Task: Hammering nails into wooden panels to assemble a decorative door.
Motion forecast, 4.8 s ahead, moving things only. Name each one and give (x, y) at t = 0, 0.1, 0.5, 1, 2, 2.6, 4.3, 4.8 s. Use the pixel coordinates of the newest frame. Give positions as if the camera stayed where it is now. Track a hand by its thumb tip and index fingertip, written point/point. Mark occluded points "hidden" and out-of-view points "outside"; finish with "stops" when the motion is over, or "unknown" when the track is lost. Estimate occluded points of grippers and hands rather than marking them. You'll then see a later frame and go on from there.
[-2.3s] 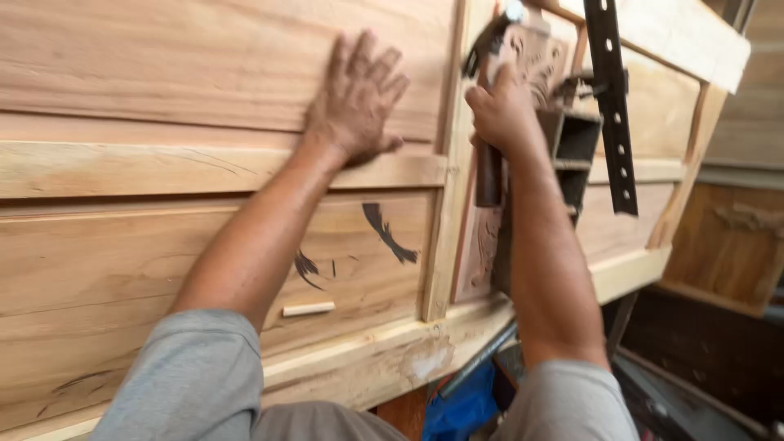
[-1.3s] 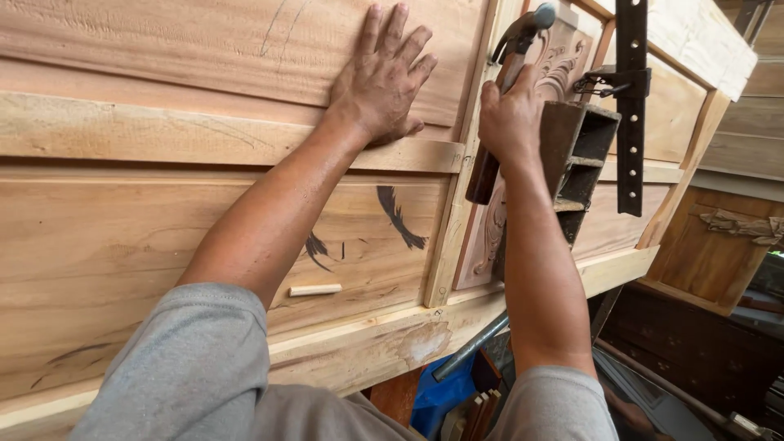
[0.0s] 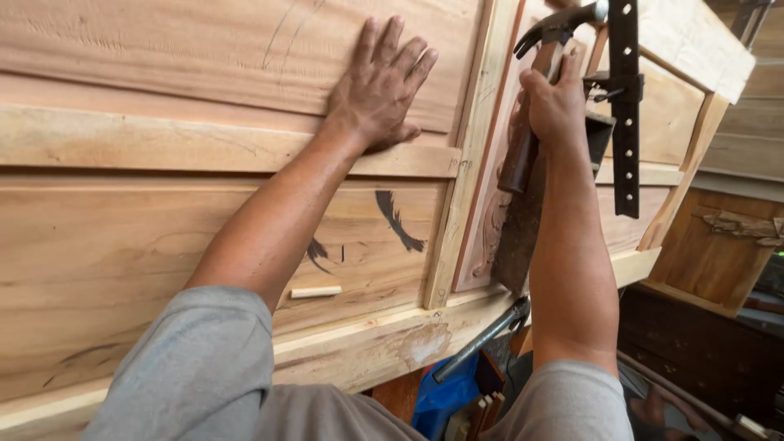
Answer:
claw hammer with wooden handle: (539, 86) (524, 88) (518, 95) (495, 102) (515, 128) (526, 118) (508, 251) (468, 299)
left hand: (419, 130)/(429, 43) (420, 131)/(434, 44) (416, 127)/(433, 39) (415, 131)/(434, 36) (428, 129)/(444, 35) (437, 122)/(454, 27) (440, 96)/(436, 51) (383, 182)/(368, 136)
right hand: (530, 73)/(548, 60) (516, 74)/(523, 73) (512, 71)/(512, 76) (481, 100)/(501, 82) (502, 128)/(529, 97) (511, 130)/(570, 76) (490, 255)/(522, 221) (455, 308)/(473, 273)

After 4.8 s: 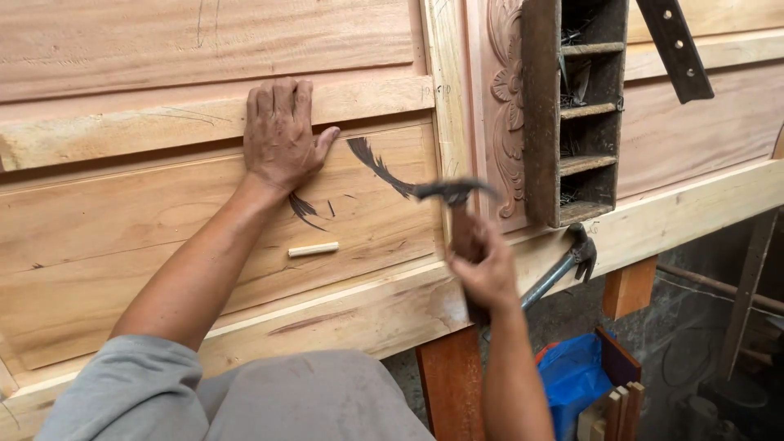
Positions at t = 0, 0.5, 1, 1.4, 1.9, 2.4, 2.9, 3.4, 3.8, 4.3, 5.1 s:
claw hammer with wooden handle: (466, 243) (478, 37) outside outside (476, 141) (480, 204) (478, 219) (412, 247) (427, 260) (414, 287) (414, 275)
left hand: (339, 132)/(304, 85) (324, 117)/(294, 76) (315, 125)/(289, 85) (309, 131)/(284, 88) (317, 86)/(322, 61) (288, 111)/(285, 102) (288, 220)/(288, 212) (16, 285)/(22, 276) outside outside (339, 137)/(339, 137)
right hand: (452, 255)/(467, 212) (502, 51)/(479, 3) (502, 23)/outside (493, 20)/outside (492, 153)/(482, 119) (491, 217)/(484, 188) (482, 232)/(479, 207) (404, 270)/(418, 239) (402, 275)/(425, 257) (393, 291)/(417, 275) (394, 286)/(409, 273)

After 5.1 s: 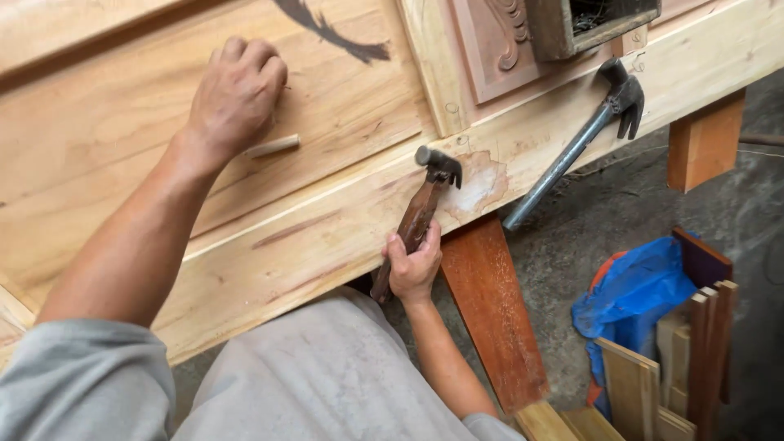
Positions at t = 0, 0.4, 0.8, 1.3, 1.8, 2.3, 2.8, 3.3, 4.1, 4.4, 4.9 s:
claw hammer with wooden handle: (416, 218) (423, 216) (510, 152) (514, 75) (495, 38) (469, 48) (521, 27) (452, 56) (470, 36) (462, 44) (476, 153)
left hand: (277, 81)/(280, 82) (333, 44)/(339, 43) (438, 18)/(439, 17) (438, 17)/(438, 16) (429, 10)/outside outside (382, 14)/outside (380, 5)/outside (385, 15)/outside (380, 7)/outside outside
right hand: (395, 236)/(411, 217) (408, 235)/(421, 207) (481, 174)/(508, 144) (490, 104)/(527, 58) (483, 84)/(527, 14) (480, 88)/(505, 19) (494, 86)/(551, 23) (467, 96)/(498, 28) (478, 89)/(486, 9) (470, 89)/(486, 12) (451, 164)/(491, 118)

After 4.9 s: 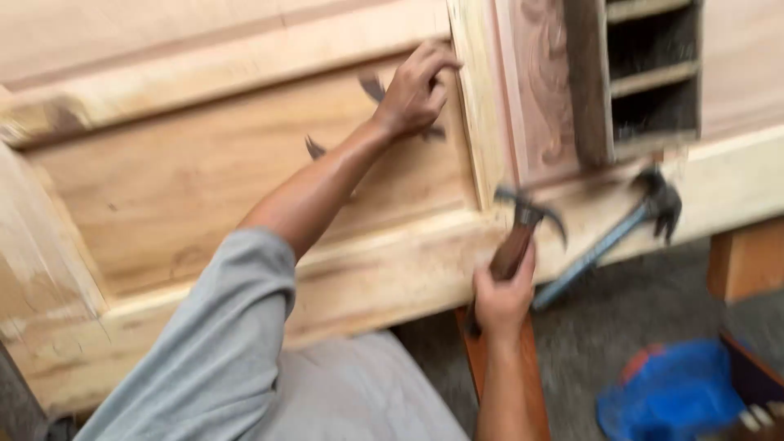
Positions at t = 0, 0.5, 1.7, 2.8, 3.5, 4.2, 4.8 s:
claw hammer with wooden handle: (512, 251) (495, 289) (109, 281) (14, 283) (83, 257) (104, 277) (125, 277)
right hand: (486, 255)/(533, 223) (466, 293)/(506, 254) (142, 306)/(77, 251) (87, 290)/outside (130, 286)/(44, 256) (149, 284)/(63, 252) (167, 277)/(74, 253)

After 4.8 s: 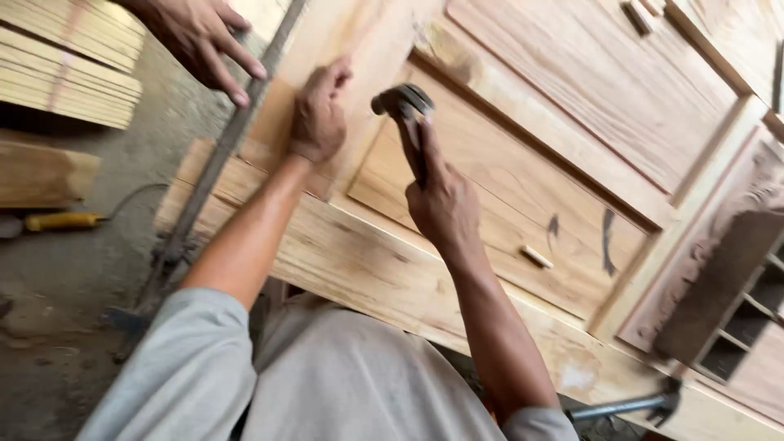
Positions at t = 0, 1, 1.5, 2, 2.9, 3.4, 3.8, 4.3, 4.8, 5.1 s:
claw hammer with wooden handle: (414, 145) (480, 333) (522, 340) (538, 325) (565, 318) (564, 315) (571, 314) (569, 323) stops
small metal nail: hidden hidden hidden hidden hidden hidden hidden hidden (674, 196) (688, 122)
short pale wooden dowel: (537, 257) (537, 257) (614, 272) (579, 261) (530, 205) stops
left hand: (326, 42)/(347, 4) (504, 192)/(519, 189) (537, 219)/(536, 213) (540, 239)/(545, 230) (653, 309)/(645, 303) (721, 295)/(715, 294) (687, 261)/(679, 261) (740, 331)/(732, 326) (593, 154)/(594, 155) (617, 90)/(617, 94)
right hand: (427, 169)/(425, 100) (464, 333)/(494, 320) (508, 341)/(536, 328) (526, 328)/(556, 312) (558, 318)/(578, 307) (557, 322)/(575, 304) (561, 321)/(582, 304) (557, 327)/(579, 314) (557, 328)/(574, 311) (563, 321)/(575, 308)

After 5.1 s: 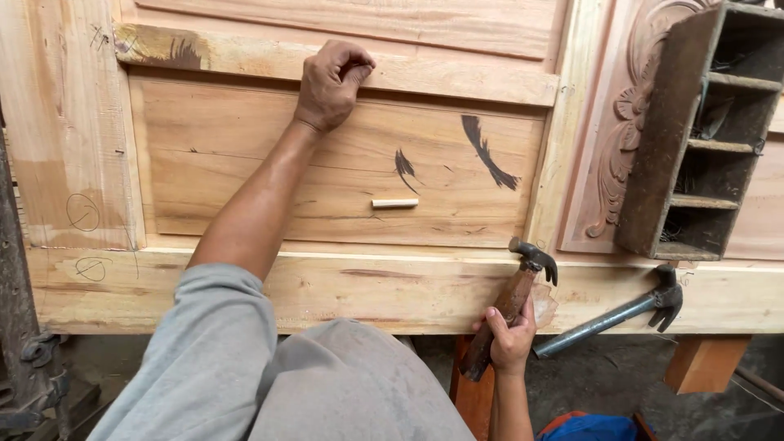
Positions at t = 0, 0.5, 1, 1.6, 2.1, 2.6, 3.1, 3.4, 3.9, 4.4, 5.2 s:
claw hammer with wooden handle: (508, 304) (476, 155) (411, 85) (445, 48) (449, 81) (405, 96) (462, 83) (465, 68) (402, 87) (391, 86) (410, 93)
small metal nail: (370, 66) (357, 51) (348, 40) (348, 53) (348, 53) (348, 53) (348, 53) (348, 53) hidden hidden hidden
left hand: (366, 59)/(369, 62) (373, 63)/(372, 71) (365, 57)/(368, 62) (353, 69)/(360, 50) (354, 88)/(351, 55) (351, 83)/(350, 50) (346, 88)/(346, 55) (339, 84)/(341, 54) (343, 73)/(341, 39) stops
right hand: (490, 303)/(506, 280) (455, 176)/(483, 146) (419, 116)/(427, 56) (438, 102)/(447, 32) (435, 113)/(447, 54) (430, 126)/(428, 54) (431, 114)/(448, 50) (436, 112)/(445, 44) (422, 121)/(423, 45) (412, 124)/(417, 55) (418, 132)/(431, 57)

